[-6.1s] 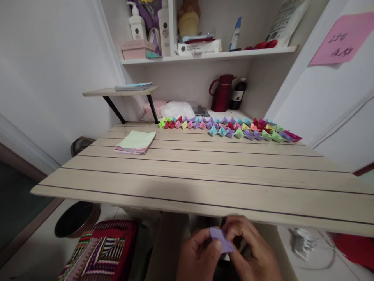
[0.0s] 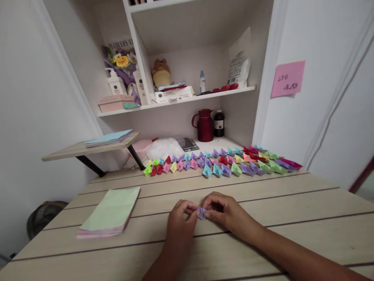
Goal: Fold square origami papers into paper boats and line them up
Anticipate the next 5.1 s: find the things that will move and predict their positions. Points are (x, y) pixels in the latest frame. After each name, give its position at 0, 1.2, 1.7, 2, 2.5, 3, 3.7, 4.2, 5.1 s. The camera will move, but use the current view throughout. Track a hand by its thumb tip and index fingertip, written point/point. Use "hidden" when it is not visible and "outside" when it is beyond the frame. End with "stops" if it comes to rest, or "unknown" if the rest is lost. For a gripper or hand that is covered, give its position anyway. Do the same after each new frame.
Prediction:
purple origami paper boat: (201, 213) (204, 211) (199, 215) (199, 216) (201, 213) (200, 214) (200, 213) (206, 206) (205, 214)
left hand: (198, 212)/(199, 212) (197, 203)/(196, 227) (197, 207)/(196, 225) (195, 205)/(193, 227) (199, 207)/(196, 227) (196, 204)/(194, 224) (195, 203)/(194, 224) (196, 208)/(191, 196) (200, 215)/(202, 212)
right hand: (204, 214)/(206, 215) (211, 206)/(210, 212) (208, 213)/(204, 210) (206, 220)/(201, 206) (206, 219)/(205, 214) (209, 213)/(211, 217) (206, 222)/(202, 204) (211, 205)/(212, 201) (209, 210)/(211, 208)

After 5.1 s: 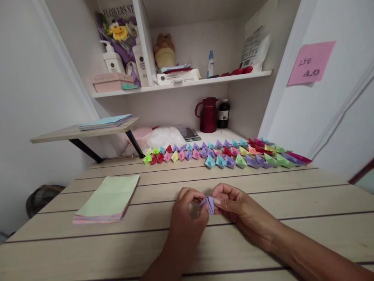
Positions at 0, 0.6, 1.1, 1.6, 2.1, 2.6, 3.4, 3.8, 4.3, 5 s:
purple origami paper boat: (209, 205) (210, 208) (211, 212) (210, 213) (208, 212) (208, 209) (206, 208) (209, 210) (209, 214) (208, 211)
left hand: (204, 206)/(206, 203) (202, 209)/(206, 211) (204, 211)/(209, 210) (204, 211)/(209, 216) (203, 209)/(203, 215) (204, 211)/(206, 217) (199, 207)/(200, 205) (201, 205)/(202, 195) (201, 207)/(205, 208) (200, 204)/(204, 206)
right hand: (214, 201)/(216, 199) (211, 207)/(207, 204) (213, 208)/(213, 213) (212, 207)/(212, 213) (214, 204)/(209, 201) (214, 207)/(209, 210) (215, 203)/(211, 206) (215, 203)/(211, 206) (217, 213)/(213, 213) (214, 214)/(207, 211)

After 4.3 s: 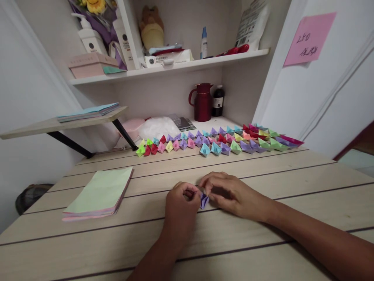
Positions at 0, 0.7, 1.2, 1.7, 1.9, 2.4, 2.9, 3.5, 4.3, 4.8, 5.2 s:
left hand: (196, 194)/(200, 195) (195, 191)/(199, 193) (196, 200)/(201, 194) (197, 205)/(198, 201) (197, 205)/(197, 202) (197, 205)/(198, 203) (198, 205)/(198, 201) (199, 205)/(199, 201) (197, 200)/(198, 200) (200, 203)/(201, 197) (200, 201)/(202, 197)
right hand: (212, 199)/(208, 199) (209, 200)/(202, 198) (209, 199)/(204, 199) (211, 197)/(210, 200) (211, 197)/(210, 200) (212, 197)/(205, 194) (210, 198)/(204, 199) (210, 200)/(201, 198) (210, 195)/(199, 196) (209, 197)/(204, 195) (212, 197)/(202, 195)

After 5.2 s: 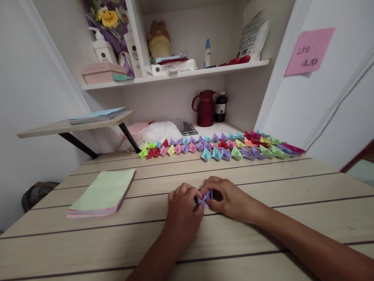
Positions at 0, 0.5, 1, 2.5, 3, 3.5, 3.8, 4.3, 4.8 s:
left hand: (200, 205)/(202, 201) (202, 205)/(204, 202) (199, 201)/(203, 202) (201, 206)/(200, 202) (202, 205)/(208, 204) (202, 203)/(209, 203) (202, 200)/(209, 202) (199, 199)/(199, 182) (203, 193)/(199, 181)
right hand: (211, 202)/(202, 199) (214, 199)/(205, 199) (216, 209)/(207, 203) (209, 198)/(211, 199) (208, 200)/(210, 201) (206, 200)/(212, 196) (206, 199)/(213, 196) (206, 197)/(205, 182) (208, 188)/(206, 176)

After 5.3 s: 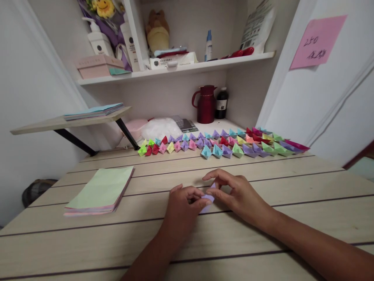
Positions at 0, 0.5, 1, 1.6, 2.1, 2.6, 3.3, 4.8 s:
purple origami paper boat: (207, 201) (198, 188) (206, 197) (206, 194) (203, 190) (203, 192) (204, 193) (203, 189)
left hand: (210, 200)/(208, 203) (200, 183)/(200, 189) (210, 192)/(210, 202) (209, 186)/(220, 200) (202, 187)/(201, 191) (203, 186)/(205, 195) (201, 195)/(205, 202) (192, 198)/(193, 186)
right hand: (208, 190)/(205, 182) (215, 174)/(207, 195) (208, 192)/(209, 202) (213, 178)/(215, 210) (205, 190)/(208, 208) (200, 196)/(209, 209) (206, 199)/(207, 197) (213, 186)/(216, 190)

